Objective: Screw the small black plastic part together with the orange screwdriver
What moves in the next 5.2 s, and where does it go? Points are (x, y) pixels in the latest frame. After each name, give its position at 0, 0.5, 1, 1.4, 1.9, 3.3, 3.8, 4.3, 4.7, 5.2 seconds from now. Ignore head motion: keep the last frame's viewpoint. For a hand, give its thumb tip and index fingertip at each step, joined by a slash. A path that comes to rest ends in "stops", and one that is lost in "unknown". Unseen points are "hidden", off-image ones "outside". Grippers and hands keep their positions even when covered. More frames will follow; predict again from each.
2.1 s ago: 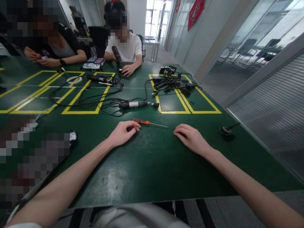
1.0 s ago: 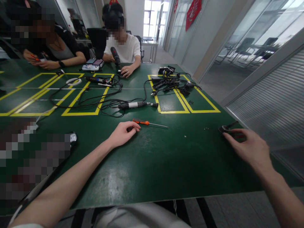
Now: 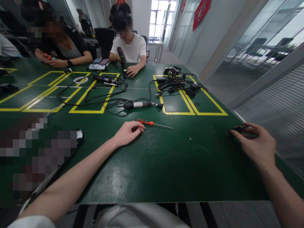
small black plastic part: (236, 132) (237, 133) (235, 133) (235, 133) hidden (243, 130) (243, 130) (243, 130) (233, 134) (232, 135)
right hand: (229, 130)/(240, 125) (233, 130)/(240, 132) (229, 131)/(234, 131) (228, 132)/(232, 128) (212, 128)/(216, 130) (210, 129)/(209, 131) (208, 128)/(207, 129) (209, 131)/(209, 130) (237, 129)/(240, 128) (238, 130)/(236, 133)

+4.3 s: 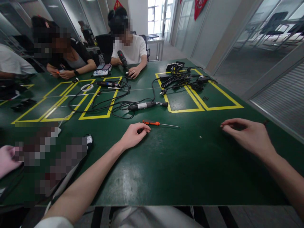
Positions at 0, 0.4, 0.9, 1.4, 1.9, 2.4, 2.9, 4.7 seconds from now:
small black plastic part: (240, 127) (251, 128) (250, 129) (251, 128) (252, 128) stops
right hand: (222, 127)/(221, 126) (256, 122)/(259, 122) (258, 123)/(255, 127) (251, 128)/(253, 132) (253, 129)/(254, 130) (253, 130)/(255, 130) (245, 128)/(266, 131) (246, 129)/(260, 127)

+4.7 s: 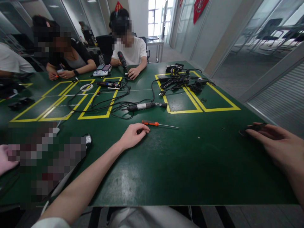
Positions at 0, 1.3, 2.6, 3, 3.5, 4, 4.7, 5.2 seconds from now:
right hand: (242, 130)/(256, 128) (226, 131)/(221, 132) (234, 127)/(233, 126) (233, 129)/(236, 126) (243, 127)/(251, 125) unknown

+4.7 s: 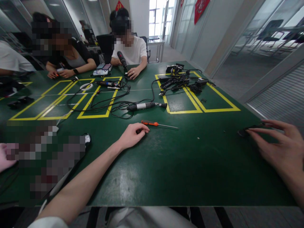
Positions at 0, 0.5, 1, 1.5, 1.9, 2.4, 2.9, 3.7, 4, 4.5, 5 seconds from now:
right hand: (250, 129)/(250, 131) (247, 133)/(248, 132) (249, 133)/(250, 133) (249, 132)/(252, 135) (240, 133)/(268, 129) (239, 130)/(267, 129) (240, 127)/(259, 128) (241, 130)/(249, 125) (240, 131)/(248, 125) (233, 132)/(234, 131) (227, 131)/(222, 132)

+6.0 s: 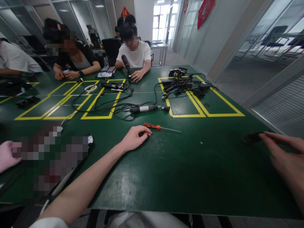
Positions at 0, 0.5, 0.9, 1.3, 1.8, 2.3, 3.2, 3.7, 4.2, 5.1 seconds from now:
small black plastic part: (252, 137) (249, 138) (249, 138) (252, 137) (252, 136) (253, 136) (254, 136) (254, 138) (232, 151) (148, 141)
left hand: (147, 133)/(152, 135) (147, 133)/(151, 135) (147, 133)/(152, 135) (147, 134)/(152, 135) (147, 134)/(152, 135) (147, 133)/(152, 135) (147, 133)/(152, 135) (147, 133)/(152, 135) (147, 133)/(152, 135) (159, 144)/(164, 136)
right hand: (260, 137)/(258, 132) (252, 133)/(253, 135) (254, 136)/(254, 137) (254, 138)/(254, 138) (253, 140)/(253, 139) (254, 139)/(256, 139) (244, 137)/(271, 137) (245, 139)/(266, 138) (227, 153)/(230, 146) (145, 146)/(143, 145)

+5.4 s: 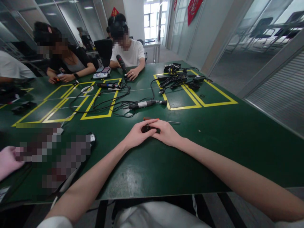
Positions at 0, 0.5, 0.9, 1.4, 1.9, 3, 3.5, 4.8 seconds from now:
orange screwdriver: (159, 120) (159, 120) (159, 120) (177, 103) (166, 116) (159, 119) (154, 116) (158, 112)
left hand: (156, 131)/(159, 121) (155, 131)/(158, 128) (155, 132)/(155, 130) (152, 135)/(155, 129) (157, 137)/(157, 134) (155, 136)/(155, 133) (153, 139)/(153, 133) (152, 139)/(154, 129)
right hand: (148, 133)/(145, 131) (163, 117)/(162, 112) (165, 118)/(164, 121) (169, 109)/(170, 112) (161, 121)/(161, 125) (150, 126)/(154, 123) (147, 125)/(154, 127) (155, 120)/(152, 104)

